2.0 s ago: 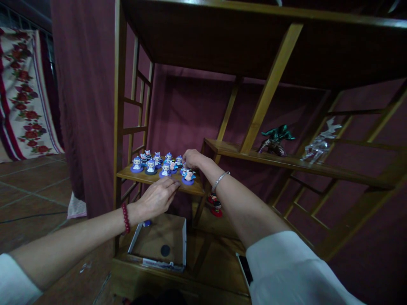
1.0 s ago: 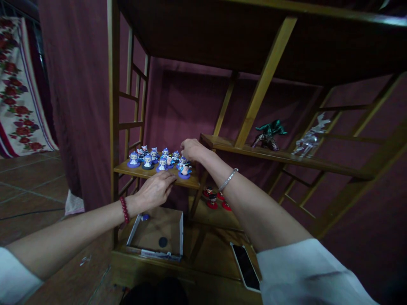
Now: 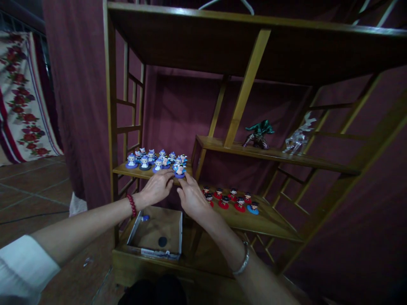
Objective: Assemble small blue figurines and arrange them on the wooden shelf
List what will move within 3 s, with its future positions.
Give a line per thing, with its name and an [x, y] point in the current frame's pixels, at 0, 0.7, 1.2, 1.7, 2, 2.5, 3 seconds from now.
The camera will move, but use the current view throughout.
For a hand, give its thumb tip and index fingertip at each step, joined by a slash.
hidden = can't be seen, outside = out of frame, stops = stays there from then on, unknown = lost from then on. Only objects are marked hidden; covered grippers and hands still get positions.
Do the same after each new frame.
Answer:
left hand: [171, 180]/[176, 175] [171, 180]/[177, 176] [170, 180]/[177, 176] [167, 181]/[173, 174] [166, 180]/[172, 174] [165, 179]/[171, 174] [159, 190]/[169, 182]
right hand: [179, 189]/[178, 179] [174, 190]/[177, 177] [173, 189]/[176, 178] [171, 187]/[173, 176] [170, 185]/[171, 175] [172, 184]/[171, 177] [172, 191]/[169, 182]

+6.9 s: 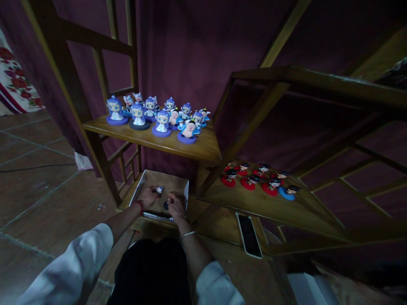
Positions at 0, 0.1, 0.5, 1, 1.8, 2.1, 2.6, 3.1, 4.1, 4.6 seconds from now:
blue-haired figurine in white robe: hidden hidden [162, 197] [163, 199] [164, 203] [165, 203] [165, 203] [164, 203] [162, 214] [162, 217]

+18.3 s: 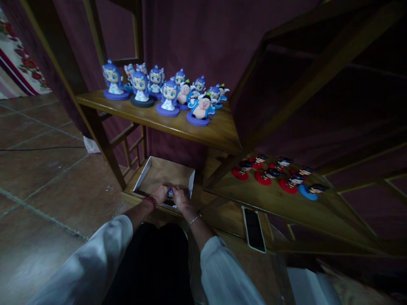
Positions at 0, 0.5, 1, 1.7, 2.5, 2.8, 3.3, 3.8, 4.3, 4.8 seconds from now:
blue-haired figurine in white robe: [170, 193] [170, 194] [171, 193] [173, 192] [175, 190] [175, 191] [174, 190] [174, 188] [175, 187] [178, 186]
right hand: [173, 195]/[169, 191] [172, 194]/[169, 192] [173, 195]/[169, 191] [174, 195]/[170, 191] [177, 194]/[172, 188] [177, 196]/[172, 188] [175, 195]/[172, 184] [177, 193]/[173, 180] [177, 193]/[175, 179] [174, 196]/[179, 176]

